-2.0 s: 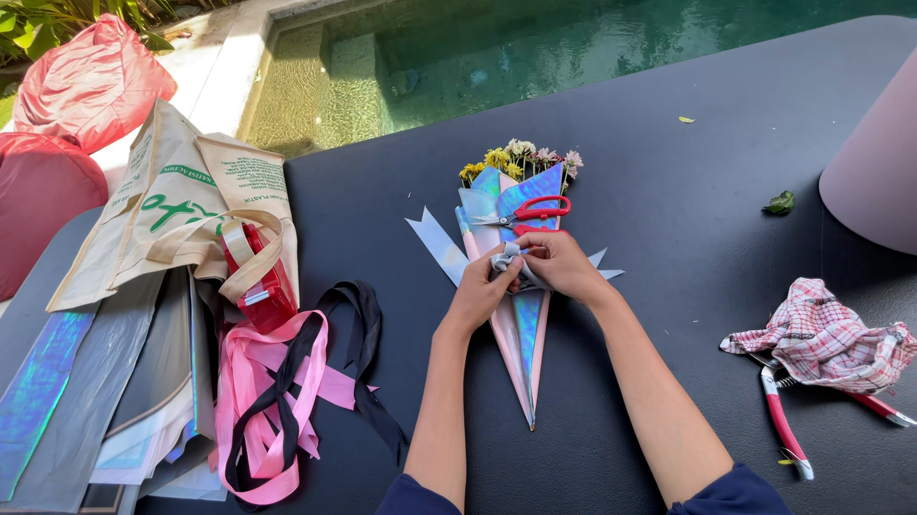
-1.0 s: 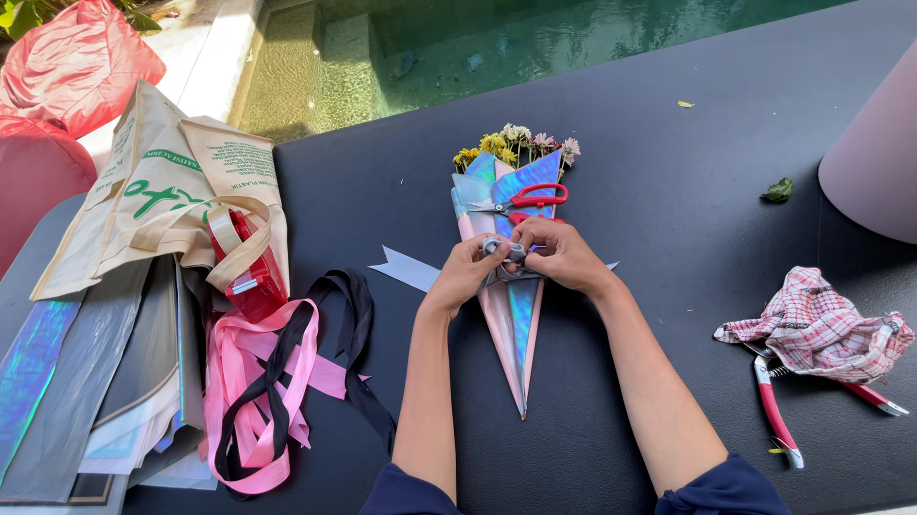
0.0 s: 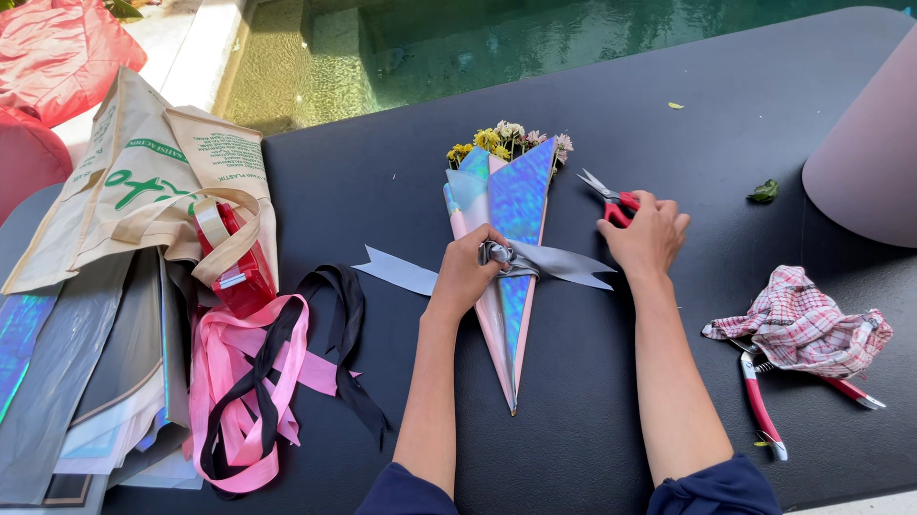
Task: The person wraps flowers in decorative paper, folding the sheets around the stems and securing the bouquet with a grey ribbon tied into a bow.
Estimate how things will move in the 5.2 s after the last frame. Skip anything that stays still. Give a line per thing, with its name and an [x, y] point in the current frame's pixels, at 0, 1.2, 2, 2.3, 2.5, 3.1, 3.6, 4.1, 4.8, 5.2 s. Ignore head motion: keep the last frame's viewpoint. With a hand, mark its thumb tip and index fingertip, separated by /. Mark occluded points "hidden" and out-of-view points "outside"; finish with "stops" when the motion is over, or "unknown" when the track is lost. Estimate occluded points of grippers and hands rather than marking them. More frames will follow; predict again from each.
red-handled scissors: [615, 202] [666, 213] stops
left hand: [502, 265]/[505, 251] [492, 243]/[500, 252] [476, 261]/[470, 250] [453, 254]/[457, 228] [462, 275]/[464, 260] [478, 271]/[473, 254] [509, 267]/[516, 237] [501, 262]/[511, 245] [491, 255]/[503, 242] [504, 249]/[509, 254]
right hand: [600, 225]/[632, 199] [511, 235]/[499, 233] [560, 229]/[552, 224] [550, 237]/[546, 217] [549, 240]/[545, 218] [548, 240]/[536, 228] [525, 245]/[518, 229] [567, 232]/[542, 212] [531, 256]/[512, 242] [525, 307]/[518, 282]

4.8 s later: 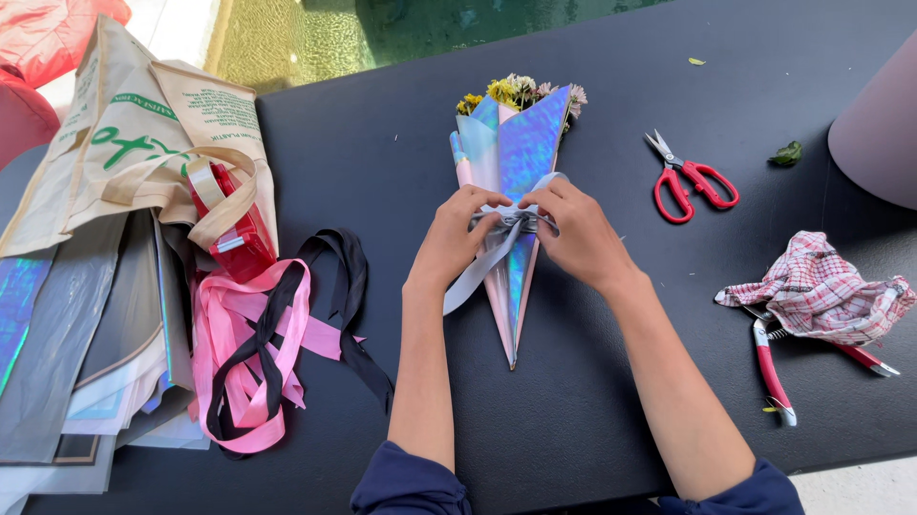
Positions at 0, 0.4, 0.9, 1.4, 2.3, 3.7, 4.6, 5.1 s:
flower bouquet in iridescent paper: [513, 183] [512, 185] [508, 182] [507, 183] [502, 183] [508, 180] [494, 189] [495, 189]
grey ribbon: [514, 219] [519, 227] [508, 222] [510, 229] [504, 220] [510, 219] [489, 226] [490, 222]
left hand: [499, 219]/[512, 205] [512, 213]/[517, 218] [486, 203]/[478, 194] [520, 246]/[511, 215] [471, 231]/[468, 206] [445, 218]/[453, 216] [489, 248]/[505, 247] [445, 226]/[457, 213]
right hand: [540, 221]/[521, 205] [533, 273]/[525, 248] [567, 185]/[568, 191] [536, 189]/[542, 162] [532, 203]/[545, 180] [553, 214]/[579, 185] [504, 264]/[500, 248] [486, 280]/[498, 248]

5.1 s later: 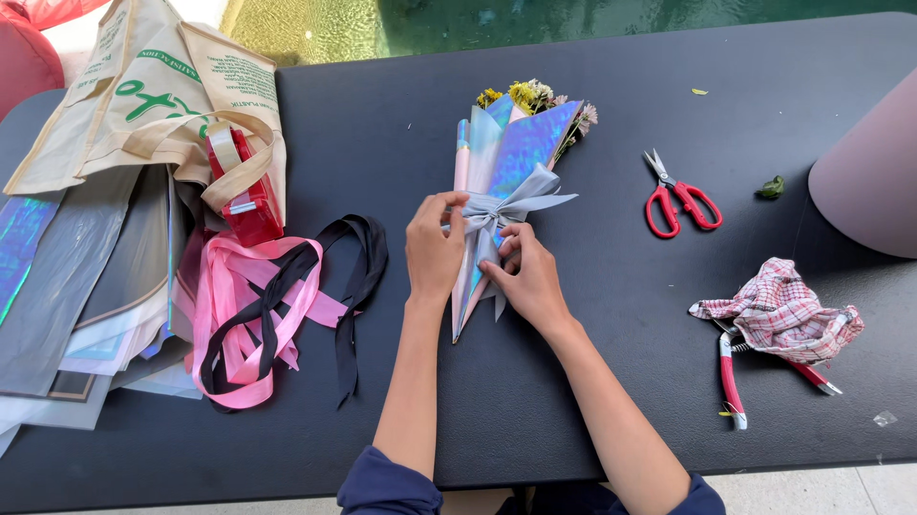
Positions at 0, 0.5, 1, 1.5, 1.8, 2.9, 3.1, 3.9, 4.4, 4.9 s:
left hand: [455, 211]/[468, 200] [469, 226]/[469, 220] [450, 211]/[445, 201] [436, 227]/[434, 222] [445, 216]/[446, 207] [444, 238]/[431, 215] [465, 232]/[470, 211] [504, 240]/[506, 223] [444, 221]/[447, 205] [436, 209]/[433, 202]
right hand: [486, 268]/[501, 239] [532, 273]/[540, 238] [563, 211]/[557, 202] [554, 225]/[556, 225] [533, 227]/[526, 208] [526, 184]/[522, 177] [491, 152]/[511, 166] [524, 175]/[507, 175] [533, 172]/[538, 147] [573, 201]/[575, 190]

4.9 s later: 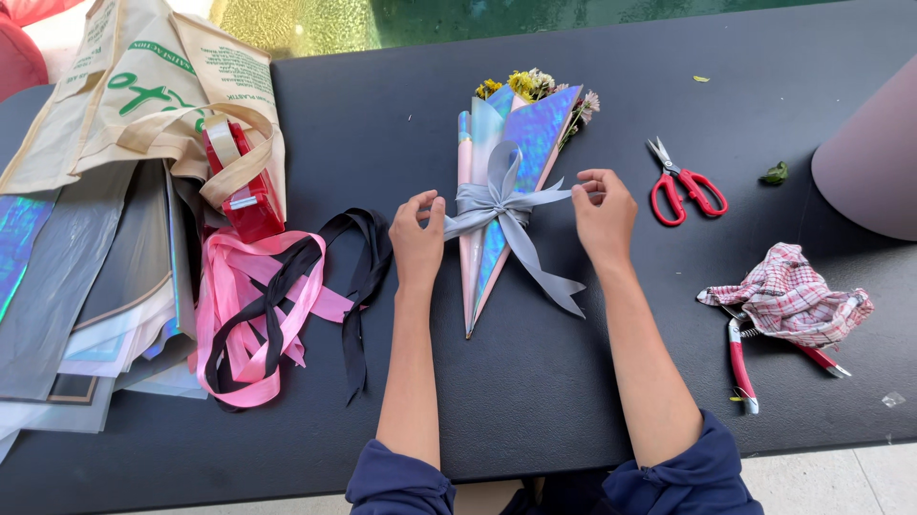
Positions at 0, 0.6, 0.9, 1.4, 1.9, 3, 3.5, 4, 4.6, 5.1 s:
flower bouquet in iridescent paper: [507, 177] [517, 181] [520, 177] [537, 120] [550, 106] [535, 115] [519, 128] [520, 190] [525, 216] [524, 216]
grey ribbon: [502, 209] [518, 215] [520, 216] [532, 206] [538, 225] [543, 233] [539, 227] [536, 231] [538, 244] [540, 247]
left hand: [440, 201]/[436, 194] [484, 214]/[475, 221] [491, 216]/[483, 210] [501, 196]/[497, 181] [499, 224]/[501, 201] [510, 248]/[490, 182] [511, 249]/[489, 187] [512, 237]/[480, 188] [483, 231]/[461, 205] [467, 235]/[453, 214]
right hand: [578, 191]/[580, 180] [537, 207]/[541, 216] [537, 208]/[547, 191] [558, 190]/[580, 153] [571, 209]/[591, 164] [574, 211]/[591, 155] [558, 206]/[575, 160] [547, 218]/[558, 189] [568, 236]/[618, 203] [538, 286]/[585, 244]

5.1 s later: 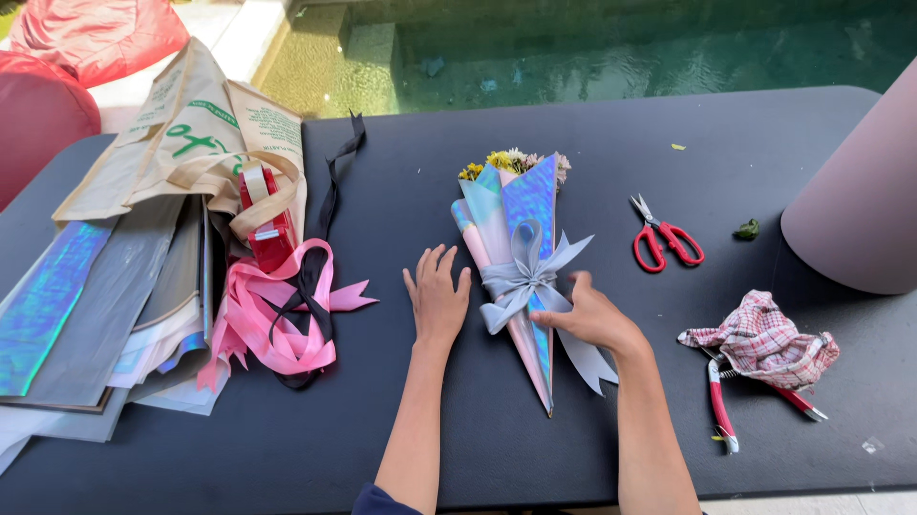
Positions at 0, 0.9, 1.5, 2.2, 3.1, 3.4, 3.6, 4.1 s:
flower bouquet in iridescent paper: [517, 252] [496, 218] [435, 191] [367, 154] [357, 160] stops
grey ribbon: [532, 280] [510, 242] [448, 207] [378, 173] [361, 174] stops
black ribbon: [311, 269] [304, 278] [324, 279] [352, 312] [344, 307] stops
left hand: [466, 269]/[454, 250] [355, 238]/[329, 217] [379, 266]/[373, 286] [363, 300]/[363, 312] [364, 233]/[354, 225] [359, 229]/[348, 220] [358, 230]/[346, 220] [414, 266]/[423, 247]
right hand: [529, 315]/[574, 280] [513, 281]/[539, 248] [456, 241]/[476, 208] [383, 207]/[401, 174] [391, 224]/[400, 195] [383, 220]/[393, 193] [383, 220]/[394, 195] [491, 254]/[488, 222]

